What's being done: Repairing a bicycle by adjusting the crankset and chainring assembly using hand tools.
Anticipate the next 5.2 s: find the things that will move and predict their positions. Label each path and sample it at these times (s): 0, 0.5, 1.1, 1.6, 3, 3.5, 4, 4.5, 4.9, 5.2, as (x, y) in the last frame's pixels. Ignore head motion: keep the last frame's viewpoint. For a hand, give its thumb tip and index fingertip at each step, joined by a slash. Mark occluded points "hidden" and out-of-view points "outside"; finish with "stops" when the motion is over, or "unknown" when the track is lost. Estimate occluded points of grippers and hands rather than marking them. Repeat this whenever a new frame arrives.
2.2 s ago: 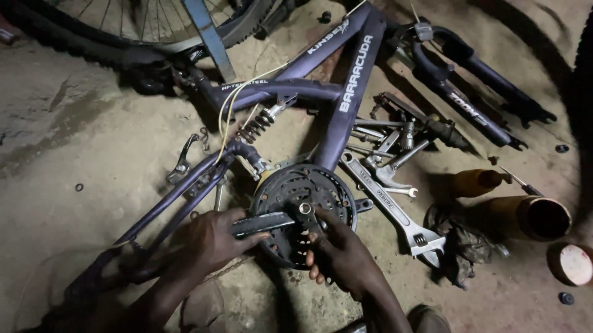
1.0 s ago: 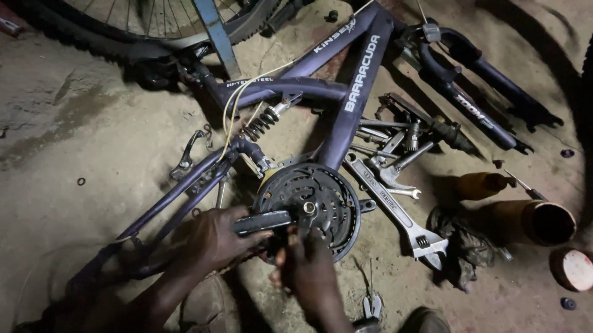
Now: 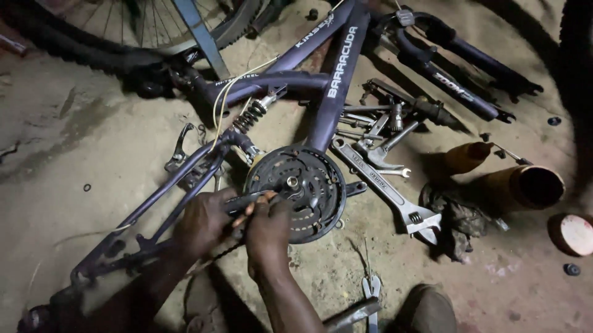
flat black spanner: (274, 202) (281, 213) (296, 212) (310, 202) (319, 191) (322, 188) (311, 197) (267, 208) (256, 198) (265, 205)
small steel crank puller: (293, 182) (296, 189) (275, 181) (274, 181) (283, 182) (286, 178) (278, 182) (271, 176) (274, 171) (269, 173)
left hand: (250, 218)/(238, 205) (252, 210)/(233, 206) (256, 214)/(235, 208) (253, 214)/(235, 208) (254, 216)/(237, 210) (260, 216)/(242, 209) (259, 215)/(243, 206) (262, 211)/(241, 202) (238, 212)/(244, 200) (259, 212)/(240, 207)
right hand: (266, 197)/(260, 199) (271, 205)/(270, 210) (309, 205)/(292, 209) (318, 198)/(308, 206) (321, 187)/(324, 194) (322, 193)/(325, 206) (314, 198)/(328, 217) (300, 206)/(282, 221) (292, 198)/(266, 206) (291, 206)/(272, 219)

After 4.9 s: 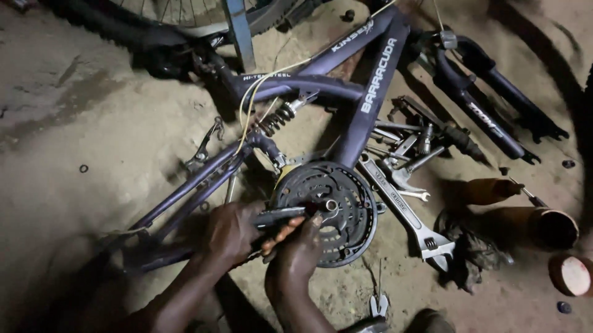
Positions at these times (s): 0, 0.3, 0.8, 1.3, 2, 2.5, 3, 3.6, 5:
purple bicycle frame with crankset and fork: (359, 127) (356, 128) (358, 130) (357, 132) (353, 124) (380, 134) (398, 135) (405, 140) (375, 141)
flat black spanner: (302, 228) (312, 237) (340, 247) (319, 242) (318, 259) stops
small steel crank puller: (331, 205) (326, 207) (330, 212) (330, 213) (343, 208) stops
left hand: (258, 226)/(264, 212) (281, 229)/(259, 220) (282, 231)/(259, 225) (284, 230)/(261, 216) (258, 248)/(233, 211) (210, 263)/(203, 253) (204, 241)/(179, 253) (198, 242)/(175, 241) (217, 265)/(213, 264)
right hand: (323, 222)/(294, 226) (321, 230)/(301, 242) (337, 229)/(328, 255) (328, 230)/(306, 249) (334, 242)/(321, 269) (396, 247)/(347, 253) (397, 241)/(346, 249) (404, 247)/(348, 248) (394, 220)/(372, 231)

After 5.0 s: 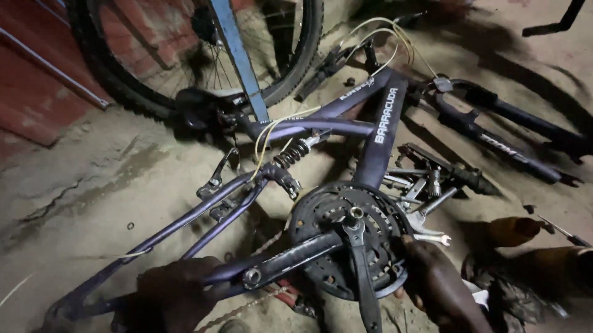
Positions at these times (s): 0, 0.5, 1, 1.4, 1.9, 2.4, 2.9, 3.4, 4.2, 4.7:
purple bicycle frame with crankset and fork: (376, 154) (370, 162) (362, 163) (367, 165) (369, 166) (367, 168) (371, 162) (365, 168) (371, 174) (371, 175)
flat black spanner: (363, 273) (363, 273) (347, 275) (347, 269) (336, 260) (333, 260) (319, 249) (335, 261) (373, 265) (346, 281)
small steel crank puller: (356, 214) (356, 214) (356, 214) (336, 226) (332, 224) (334, 223) (337, 220) (332, 225) stops
left hand: (217, 288)/(215, 288) (240, 290)/(243, 277) (254, 262)/(259, 256) (297, 273)/(284, 261) (298, 281)/(284, 269) (296, 276)/(288, 266) (285, 269)/(289, 280) (287, 269)/(286, 274) (301, 289)/(286, 278) (300, 291)/(286, 276)
right hand: (409, 238)/(387, 255) (401, 254)/(378, 284) (355, 307)/(358, 329) (350, 289)/(373, 290) (332, 273)/(345, 273) (346, 266)/(325, 271) (335, 263)/(314, 263) (350, 266)/(328, 280) (372, 258)/(366, 289) (349, 272)/(329, 271)

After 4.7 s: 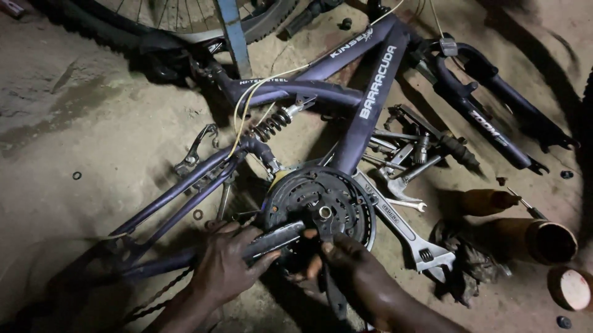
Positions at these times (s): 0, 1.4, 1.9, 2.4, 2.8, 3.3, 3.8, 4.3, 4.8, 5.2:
purple bicycle frame with crankset and fork: (359, 131) (356, 125) (351, 126) (351, 125) (350, 121) (352, 129) (356, 127) (360, 131) (369, 122) (364, 136)
flat black spanner: (331, 264) (295, 231) (307, 242) (283, 234) (290, 172) (290, 180) (374, 229) (283, 229) (335, 178) (355, 243)
small steel crank puller: (325, 213) (327, 205) (323, 206) (317, 206) (343, 208) (340, 208) (338, 207) (331, 209) (328, 211) (326, 208)
left hand: (273, 255)/(258, 239) (248, 246)/(260, 230) (277, 269)/(261, 229) (246, 250)/(246, 237) (263, 263)/(252, 242) (262, 256)/(245, 247) (260, 258)/(243, 243) (239, 267)/(246, 232) (256, 260)/(243, 240) (254, 256)/(242, 234)
right hand: (328, 242)/(305, 239) (310, 222)/(292, 221) (293, 249)/(307, 251) (219, 249)/(227, 255) (241, 133)/(273, 142) (279, 166)/(290, 160) (403, 239)/(412, 252) (292, 261)/(298, 272) (338, 161)/(331, 152) (379, 262)/(376, 265)

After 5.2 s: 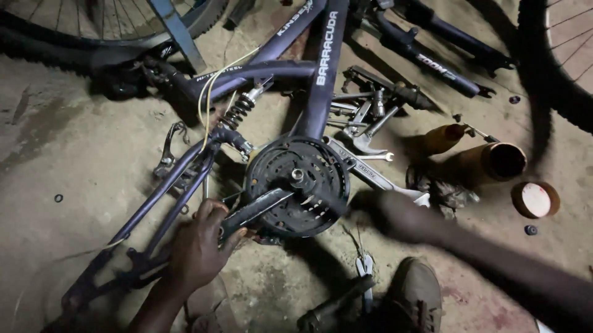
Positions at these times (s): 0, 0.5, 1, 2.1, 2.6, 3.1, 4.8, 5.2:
flat black spanner: (329, 199) (257, 202) (250, 199) (304, 220) (287, 214) (288, 211) (312, 209) (268, 176)
left hand: (240, 233)/(225, 216) (227, 239)/(226, 215) (238, 237)/(226, 219) (242, 230)/(229, 214) (260, 222)/(251, 207) (259, 217)/(244, 205) (334, 246)/(332, 256) (276, 189)/(257, 163)
right hand: (352, 210)/(351, 214) (265, 218)/(276, 233) (270, 204)/(278, 205) (314, 277)/(313, 245) (297, 239)/(292, 247) (302, 244)/(299, 239) (376, 242)/(375, 252) (374, 241)/(373, 249)

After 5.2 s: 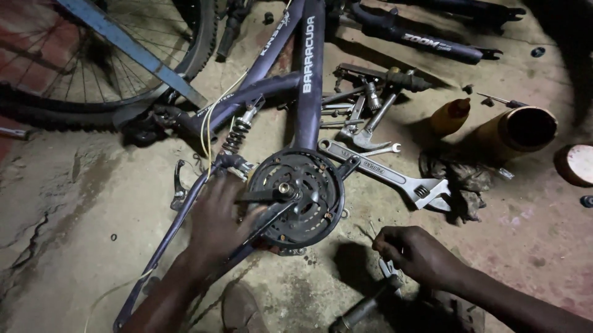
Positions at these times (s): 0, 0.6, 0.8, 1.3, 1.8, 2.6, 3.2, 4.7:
flat black spanner: (255, 196) (266, 202) (266, 202) (260, 204) (251, 193) (259, 224) hidden (234, 147)
left hand: (264, 208)/(244, 185) (293, 197)/(285, 183) (293, 196)/(286, 185) (281, 192)/(293, 183) (244, 197)/(248, 188) (275, 278)/(254, 274) (295, 191)/(291, 169) (278, 211)/(282, 196)
right hand: (379, 247)/(382, 255) (381, 246)/(379, 254) (378, 246)/(381, 255) (378, 242)/(381, 252) (393, 244)/(388, 249) (393, 238)/(389, 242) (384, 237)/(383, 243) (384, 233)/(386, 239)

